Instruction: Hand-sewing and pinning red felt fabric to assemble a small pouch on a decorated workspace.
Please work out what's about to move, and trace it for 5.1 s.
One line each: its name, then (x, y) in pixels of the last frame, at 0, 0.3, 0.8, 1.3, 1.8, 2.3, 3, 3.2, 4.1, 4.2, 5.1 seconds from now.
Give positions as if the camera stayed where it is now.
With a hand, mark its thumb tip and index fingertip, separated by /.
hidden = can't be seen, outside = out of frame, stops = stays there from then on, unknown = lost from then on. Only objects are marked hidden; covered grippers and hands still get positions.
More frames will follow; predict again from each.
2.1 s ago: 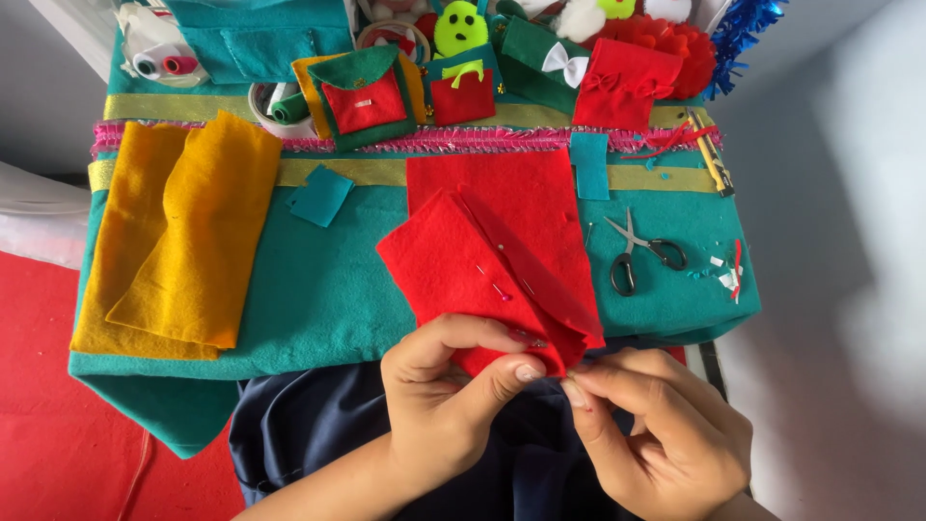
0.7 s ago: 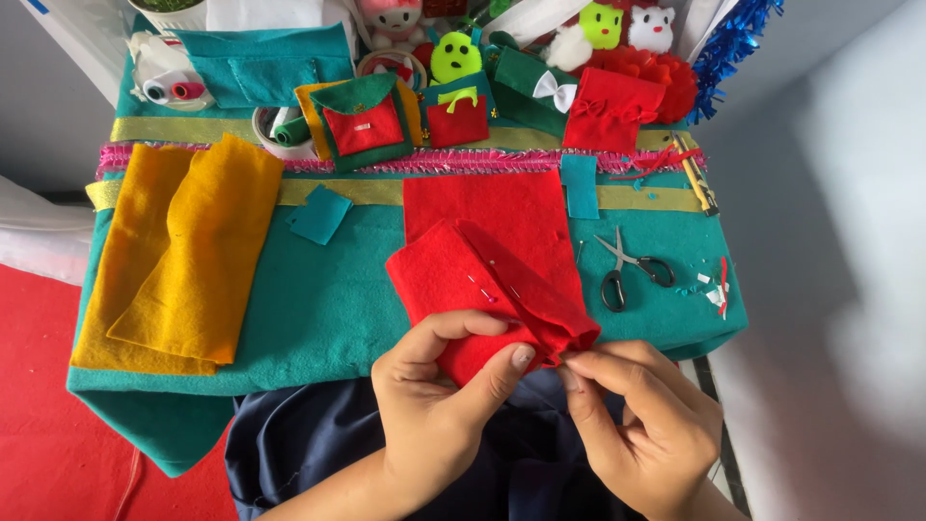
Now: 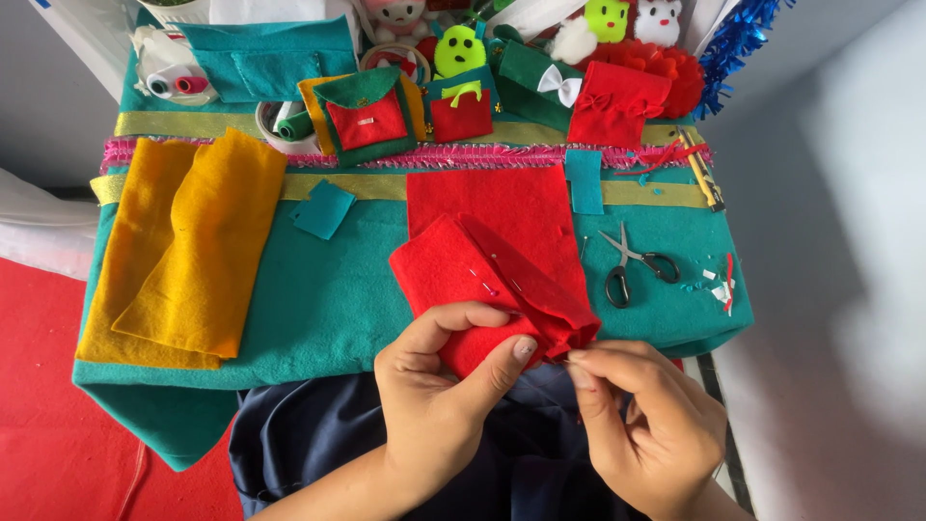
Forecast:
folded red felt pouch: (489, 294) (494, 304) (490, 298) (498, 305) (492, 297) (492, 296) (481, 309) (477, 309) (486, 311) (487, 312) (495, 271)
left hand: (530, 345)/(506, 324) (534, 348)/(513, 318) (543, 353)/(522, 322) (545, 349)/(523, 319) (536, 341)/(511, 316) (542, 350)/(513, 308) (557, 357)/(525, 339) (555, 358)/(523, 339) (567, 362)/(537, 342) (569, 365)/(538, 345) (536, 318)/(522, 297)
right hand: (581, 364)/(579, 358) (575, 376)/(580, 368) (575, 352)/(574, 346) (592, 361)/(595, 363) (659, 341)/(672, 358) (579, 348)/(574, 336) (569, 365)/(578, 356) (571, 363)/(577, 361) (583, 356)/(586, 368) (589, 359)/(590, 372) (692, 371)/(698, 344)

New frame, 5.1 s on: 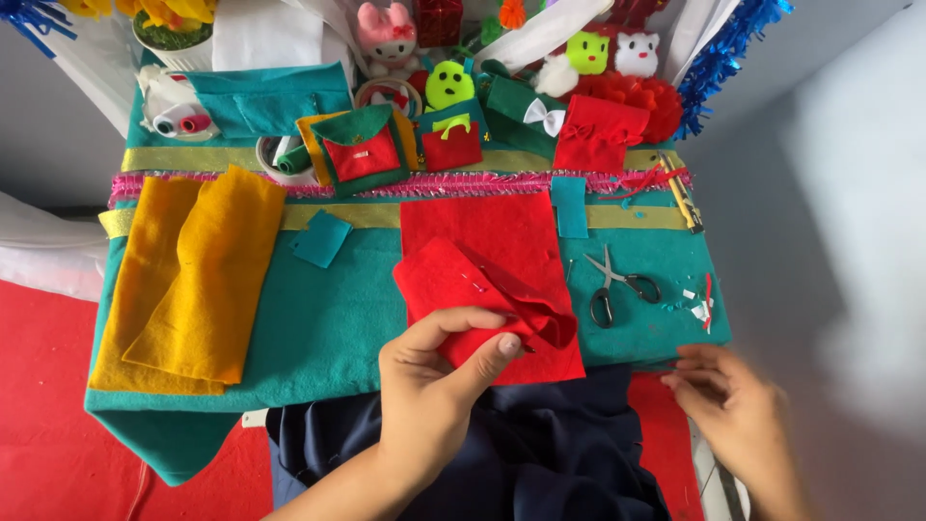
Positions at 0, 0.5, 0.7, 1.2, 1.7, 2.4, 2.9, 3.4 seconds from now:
folded red felt pouch: (480, 300) (519, 305) (512, 299) (497, 273) (484, 266) (472, 265) stops
sewing needle: hidden hidden (583, 361) (583, 334) (549, 323) hidden hidden hidden
left hand: (518, 345)/(506, 324) (536, 331)/(524, 301) (532, 324)/(521, 301) (516, 317)/(512, 298) (513, 315)/(514, 297) (520, 315)/(513, 305) (518, 320)/(510, 312) (520, 320)/(511, 313)
right hand: (672, 382)/(679, 356) (646, 375)/(632, 372) (607, 366)/(604, 363) (603, 342)/(603, 332) (560, 321)/(556, 325) (547, 325)/(544, 325) (542, 326)/(542, 331) (542, 328)/(542, 332)

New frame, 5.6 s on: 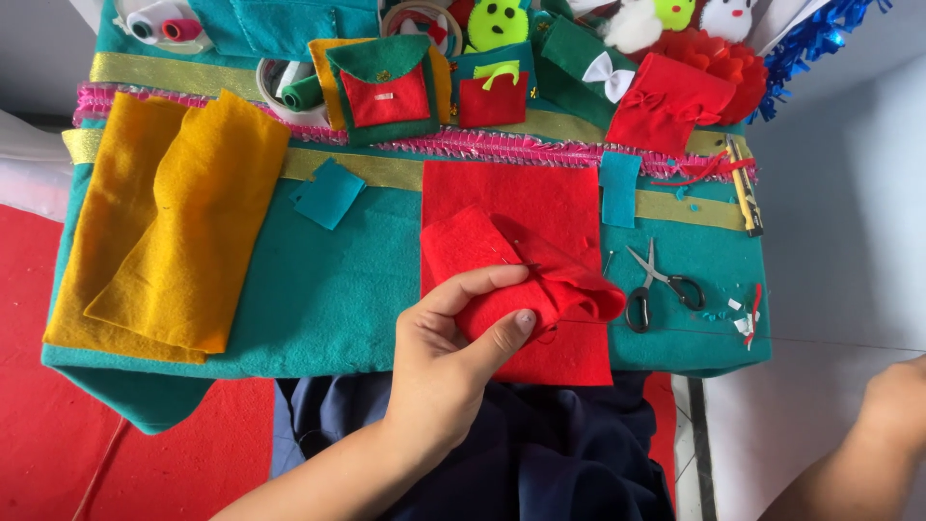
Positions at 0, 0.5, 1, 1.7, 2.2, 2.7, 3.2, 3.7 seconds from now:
folded red felt pouch: (517, 275) (520, 269) (520, 269) (527, 286) (531, 296) stops
sewing needle: hidden hidden hidden (633, 365) (673, 341) (620, 342) (612, 342) (620, 343)
left hand: (533, 317)/(524, 275) (533, 318)/(524, 275) (538, 321)/(525, 273) (550, 367)/(558, 284) (552, 375)/(567, 303) (557, 373)/(568, 303) stops

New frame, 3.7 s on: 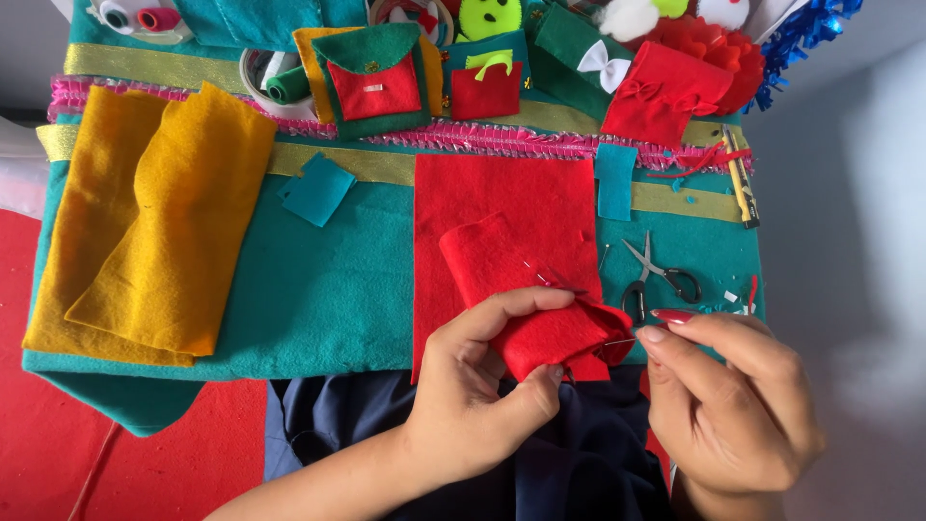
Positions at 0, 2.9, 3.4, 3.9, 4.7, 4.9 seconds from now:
folded red felt pouch: (528, 292) (380, 220) (477, 261) (505, 269) (482, 257) (493, 269)
sewing needle: (619, 342) hidden hidden hidden (844, 347) hidden
thin dark thread: hidden hidden (769, 389) (794, 346) (768, 339) (716, 328)
left hand: (557, 368)/(565, 300) (407, 249)/(375, 233) (517, 310)/(493, 276) (542, 331)/(527, 286) (503, 295)/(500, 271) (527, 342)/(517, 281)

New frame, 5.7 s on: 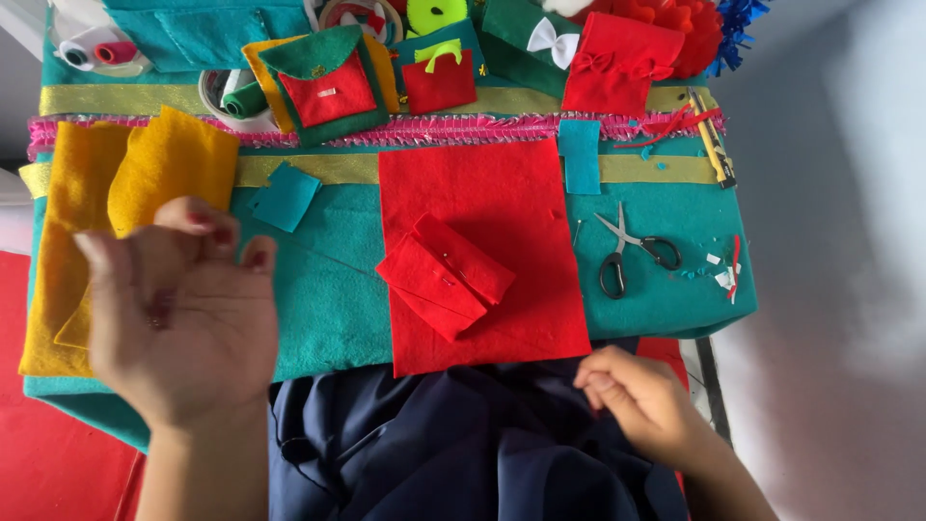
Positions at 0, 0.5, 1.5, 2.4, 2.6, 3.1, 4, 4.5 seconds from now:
thin dark thread: (326, 256) (302, 251) (275, 200) (304, 282) (305, 286) (315, 265) (679, 294) (681, 287)
left hand: (87, 237)/(177, 294) (1, 267)/(63, 289) (431, 248)/(451, 289) (288, 345)/(257, 329) (280, 346)/(262, 332) (279, 343)/(268, 328) (367, 366)/(289, 295) (362, 365)/(290, 300)
right hand: (593, 376)/(580, 390) (713, 305)/(689, 315) (564, 319)/(550, 321) (591, 312)/(584, 304) (577, 310)/(573, 303) (620, 308)/(609, 307) (792, 291)/(780, 287) (784, 281)/(772, 274)

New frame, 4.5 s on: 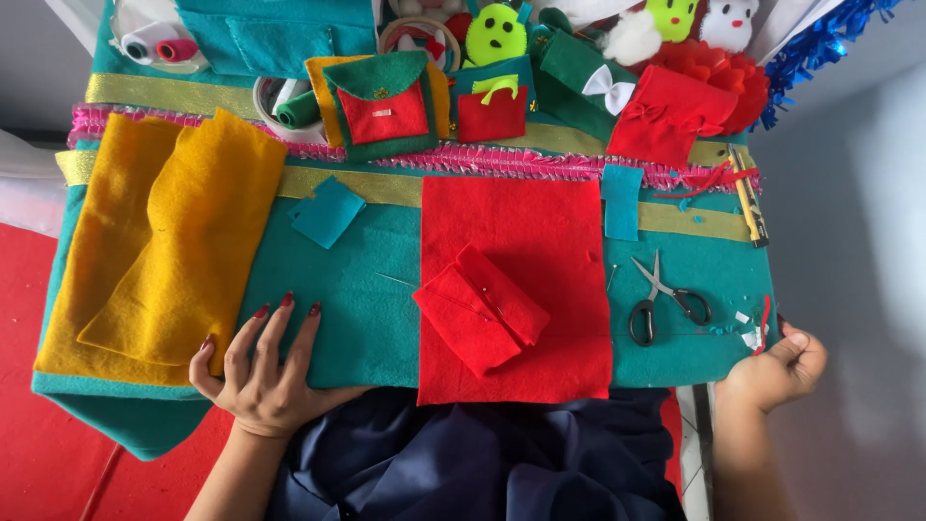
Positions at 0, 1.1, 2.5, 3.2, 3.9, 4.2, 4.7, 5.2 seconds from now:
thin dark thread: (694, 334) (693, 332) (698, 328) (699, 331) (611, 407) (598, 397) (585, 379) (562, 415)
left hand: (381, 386)/(315, 313) (125, 396)/(199, 401) (171, 361)/(205, 332) (243, 416)/(211, 427) (656, 483)/(662, 372) (582, 384)/(570, 420) (535, 359)/(523, 405) (567, 478)/(596, 333)
right hand: (800, 340)/(789, 332) (801, 343)/(791, 337) (802, 335)/(790, 330) (774, 338)/(756, 328) (659, 413)/(633, 405) (623, 398)/(617, 389) (652, 379)/(634, 375) (605, 424)/(591, 405)

